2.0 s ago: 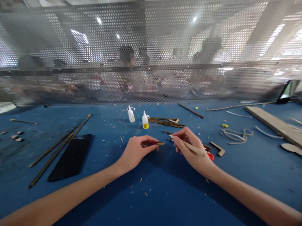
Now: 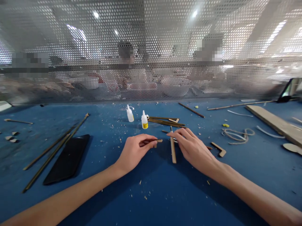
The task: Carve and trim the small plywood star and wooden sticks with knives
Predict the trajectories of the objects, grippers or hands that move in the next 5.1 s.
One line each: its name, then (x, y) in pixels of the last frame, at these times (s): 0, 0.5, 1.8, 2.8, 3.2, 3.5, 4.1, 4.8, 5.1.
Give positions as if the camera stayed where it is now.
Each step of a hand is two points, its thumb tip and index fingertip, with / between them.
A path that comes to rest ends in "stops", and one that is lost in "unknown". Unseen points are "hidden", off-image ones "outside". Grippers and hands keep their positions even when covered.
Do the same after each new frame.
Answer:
wooden-handled carving knife: (173, 147) (154, 140) stops
red utility knife: (195, 152) (190, 151) (180, 154) (184, 152) (183, 151) (183, 151) (183, 151) (181, 154) (182, 154)
small L-shaped plywood piece: (158, 141) (155, 137) (161, 146) stops
left hand: (157, 141)/(159, 139) (154, 138)/(155, 135) (159, 148)/(160, 146) (160, 157)/(168, 154) (160, 156)/(168, 152) (159, 156)/(167, 154) (159, 156)/(168, 153) (162, 158)/(168, 153) (163, 157)/(168, 155)
right hand: (178, 140)/(169, 138) (179, 140)/(183, 141) (183, 152)/(172, 145) (182, 154)/(170, 144) (182, 153)/(170, 142) (183, 153)/(171, 142) (183, 153)/(171, 142) (184, 155)/(170, 142) (186, 155)/(171, 143)

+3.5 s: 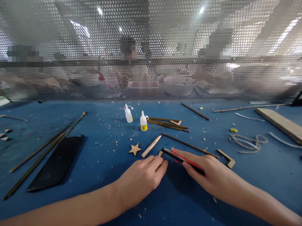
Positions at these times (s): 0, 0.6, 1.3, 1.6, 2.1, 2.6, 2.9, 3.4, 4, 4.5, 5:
red utility knife: (186, 161) (185, 161) (184, 163) (184, 164) (180, 162) (178, 161) (178, 161) (180, 163) stops
right hand: (186, 164)/(171, 149) (185, 164)/(172, 149) (187, 166)/(171, 150) (188, 166)/(172, 151) (191, 169)/(173, 154) (187, 168)/(171, 152) (188, 168)/(171, 152) (190, 170)/(174, 153) (189, 170)/(171, 153) (189, 171)/(172, 154) (191, 172)/(173, 155)

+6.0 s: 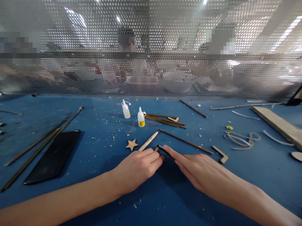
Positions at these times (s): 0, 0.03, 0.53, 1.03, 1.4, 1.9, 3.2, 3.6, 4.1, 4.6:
red utility knife: (172, 158) (172, 158) (174, 158) (176, 158) (182, 158) (180, 155) (177, 157) (180, 159) (186, 159) (189, 183)
small L-shaped plywood piece: (157, 149) (157, 150) (157, 149) (157, 150) (159, 150) (154, 142) (149, 146) (148, 150) (156, 158) (166, 157)
left hand: (156, 161)/(161, 161) (157, 161)/(161, 161) (156, 162)/(161, 160) (156, 163)/(161, 160) (157, 163)/(165, 159) (156, 147)/(156, 151) (151, 147)/(154, 142) (148, 153)/(151, 152) (153, 170)/(158, 166) (164, 171)/(165, 168)
right hand: (182, 165)/(166, 149) (182, 165)/(166, 149) (184, 167)/(168, 150) (185, 168)/(170, 149) (186, 161)/(172, 145) (184, 161)/(172, 139) (181, 164)/(169, 145) (181, 164)/(169, 146) (188, 166)/(179, 151) (195, 199)/(189, 170)

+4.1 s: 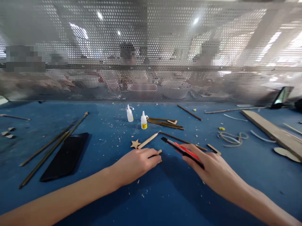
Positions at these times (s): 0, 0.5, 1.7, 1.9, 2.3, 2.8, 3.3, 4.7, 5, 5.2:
red utility knife: (185, 152) (189, 171) (181, 166) (180, 164) (180, 164) (182, 167) (181, 164) (181, 165) (178, 161) (180, 164)
small L-shaped plywood piece: (159, 153) (168, 152) (166, 146) stops
left hand: (157, 162)/(161, 160) (167, 164)/(168, 162) (166, 156)/(168, 155) (166, 157)/(168, 155) (166, 157)/(168, 156) stops
right hand: (187, 157)/(179, 146) (194, 183)/(188, 161) (184, 172)/(179, 152) (183, 170)/(178, 151) (184, 170)/(178, 150) (184, 172)/(178, 152) (182, 168)/(177, 149) (184, 171)/(179, 151) (180, 166)/(176, 148) (182, 169)/(177, 150)

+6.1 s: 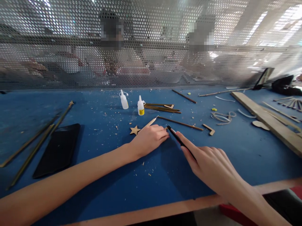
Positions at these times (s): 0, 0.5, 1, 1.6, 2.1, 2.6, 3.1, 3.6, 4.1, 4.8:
red utility knife: (182, 143) (181, 141) (183, 144) (189, 109) (185, 113) (183, 111) (180, 116) (186, 112) (195, 116) (187, 134)
small L-shaped plywood piece: (166, 129) (166, 128) (166, 129) (167, 132) (168, 132) (167, 126) (165, 125) (166, 125) (156, 127) (156, 131)
left hand: (170, 137)/(169, 137) (169, 136)/(168, 137) (169, 137)/(167, 137) (170, 134)/(170, 131) (172, 137)/(169, 129) (164, 127)/(167, 125) (162, 128)/(163, 128) (162, 128)/(165, 126) (156, 135)/(159, 134) (156, 136)/(158, 132)
right hand: (185, 147)/(179, 132) (184, 146)/(178, 131) (187, 151)/(181, 134) (191, 112)/(186, 113) (183, 113)/(181, 116) (184, 114)/(182, 118) (180, 119)/(175, 109) (194, 108)/(183, 105) (184, 116)/(184, 112) (173, 133)/(170, 128)

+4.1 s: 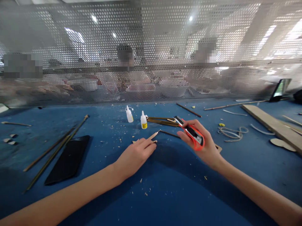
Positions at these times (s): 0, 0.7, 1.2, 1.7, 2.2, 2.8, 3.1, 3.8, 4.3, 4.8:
red utility knife: (191, 133) (184, 151) (183, 149) (180, 152) (182, 147) (181, 133) (177, 136) (174, 138) (172, 144) (174, 145)
left hand: (154, 150)/(157, 149) (154, 151)/(156, 147) (155, 152)/(156, 147) (157, 153)/(155, 150) (154, 147)/(156, 142) (154, 144)/(157, 141) (156, 145)/(157, 141) (154, 142)/(153, 143) (153, 140)/(148, 149) (154, 148)/(157, 144)
right hand: (180, 133)/(181, 128) (170, 149)/(168, 143) (169, 147)/(167, 143) (167, 148)/(166, 145) (169, 147)/(167, 141) (178, 133)/(178, 127) (176, 137)/(174, 130) (175, 141)/(171, 138) (174, 147)/(167, 139) (176, 147)/(168, 138)

